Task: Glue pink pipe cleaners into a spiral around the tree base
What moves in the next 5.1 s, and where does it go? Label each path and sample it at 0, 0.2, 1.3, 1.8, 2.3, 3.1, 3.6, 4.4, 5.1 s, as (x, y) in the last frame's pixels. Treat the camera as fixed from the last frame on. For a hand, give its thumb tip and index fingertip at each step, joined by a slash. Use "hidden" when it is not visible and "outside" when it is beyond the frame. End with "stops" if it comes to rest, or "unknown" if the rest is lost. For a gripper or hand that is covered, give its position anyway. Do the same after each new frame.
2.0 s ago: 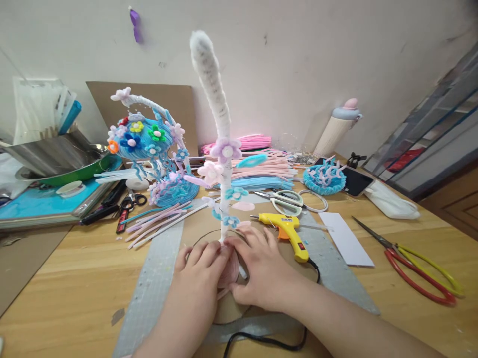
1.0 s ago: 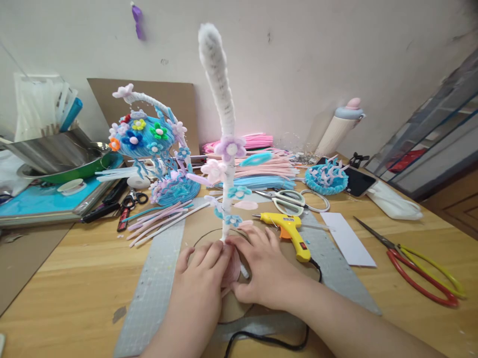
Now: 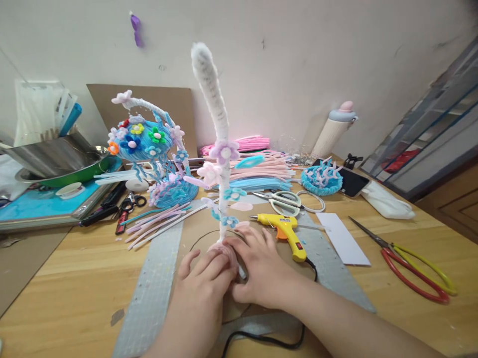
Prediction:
pink pipe cleaner: (223, 292) (223, 293) (195, 316) (189, 322) (186, 324) stops
left hand: (223, 280)/(243, 271) (213, 267)/(228, 260) (164, 300)/(168, 293) unknown

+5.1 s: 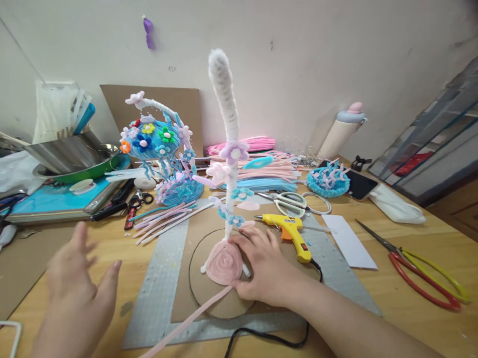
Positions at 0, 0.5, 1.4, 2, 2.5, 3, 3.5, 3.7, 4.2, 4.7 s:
pink pipe cleaner: (190, 319) (189, 300) (188, 270) (180, 269) (149, 293) (150, 287) stops
right hand: (236, 287)/(229, 243) (236, 287)/(229, 243) (232, 289)/(230, 245) (239, 284)/(230, 246) (236, 289)/(230, 245) (236, 289)/(230, 244) (240, 287)/(236, 240) (246, 292)/(238, 243) (240, 306)/(234, 249) (236, 314)/(236, 255)

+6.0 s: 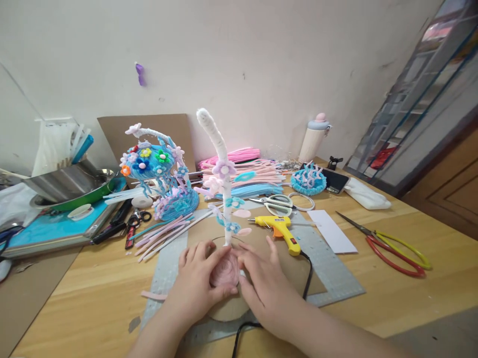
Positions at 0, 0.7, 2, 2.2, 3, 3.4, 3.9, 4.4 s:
right hand: (247, 277)/(238, 274) (249, 275)/(241, 268) (245, 260)/(231, 248) (243, 260)/(229, 251) (251, 262)/(234, 268) (251, 266)/(239, 266) (248, 268)/(240, 254) (244, 269)/(236, 258)

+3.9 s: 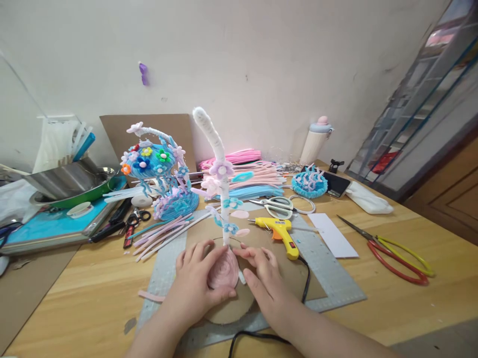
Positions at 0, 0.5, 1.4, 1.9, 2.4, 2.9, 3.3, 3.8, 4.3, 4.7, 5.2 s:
left hand: (232, 292)/(227, 248) (235, 293)/(230, 249) (233, 294)/(229, 250) (232, 292)/(227, 252) (236, 298)/(229, 253) (235, 301)/(232, 254) (235, 300)/(233, 254) (234, 297)/(232, 254) (233, 297)/(233, 253) (231, 292)/(232, 254) (228, 291)/(234, 254)
right hand: (246, 270)/(238, 256) (242, 271)/(234, 259) (252, 276)/(241, 272) (250, 280)/(240, 279) (245, 271)/(230, 256) (249, 270)/(233, 262) (245, 267)/(232, 269) (243, 267)/(228, 262) (250, 268)/(235, 271) (248, 279)/(233, 282) (245, 293)/(242, 305)

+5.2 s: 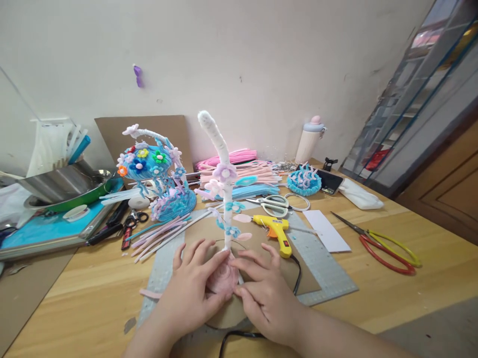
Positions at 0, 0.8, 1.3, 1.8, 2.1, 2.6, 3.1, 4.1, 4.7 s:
left hand: (226, 289)/(231, 253) (213, 290)/(231, 253) (216, 296)/(233, 255) (208, 296)/(232, 255) (209, 295)/(231, 255) stops
right hand: (242, 289)/(239, 301) (242, 298)/(233, 305) (241, 295)/(231, 304) (249, 261)/(233, 255) (246, 265)/(231, 255) (245, 266)/(232, 253) (244, 267)/(232, 254) (242, 268)/(229, 255) (241, 263)/(227, 254)

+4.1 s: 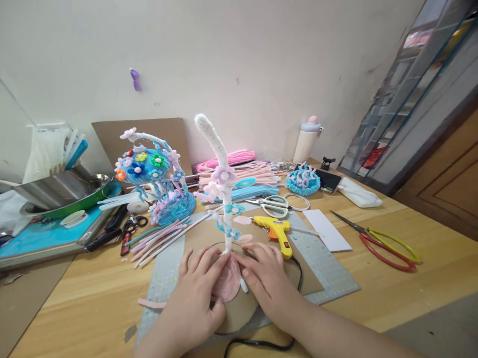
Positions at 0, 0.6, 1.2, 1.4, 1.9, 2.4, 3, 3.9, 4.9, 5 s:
pink pipe cleaner: (154, 304) (155, 306) (155, 304) (155, 304) (155, 305) (155, 304) (148, 316) hidden (137, 347) (137, 347)
left hand: (211, 299)/(232, 257) (211, 296)/(231, 256) (211, 296)/(232, 255) (212, 296)/(232, 256) (211, 298)/(231, 257) (212, 296)/(232, 256) (219, 288)/(230, 260) (215, 307)/(220, 313) stops
right hand: (243, 270)/(230, 257) (242, 265)/(228, 257) (251, 263)/(235, 266) (248, 266)/(240, 277) (249, 267)/(239, 272) (241, 275)/(257, 284) (258, 270)/(241, 266) (251, 315)/(225, 309) (262, 284)/(219, 313) (261, 285)/(216, 313)

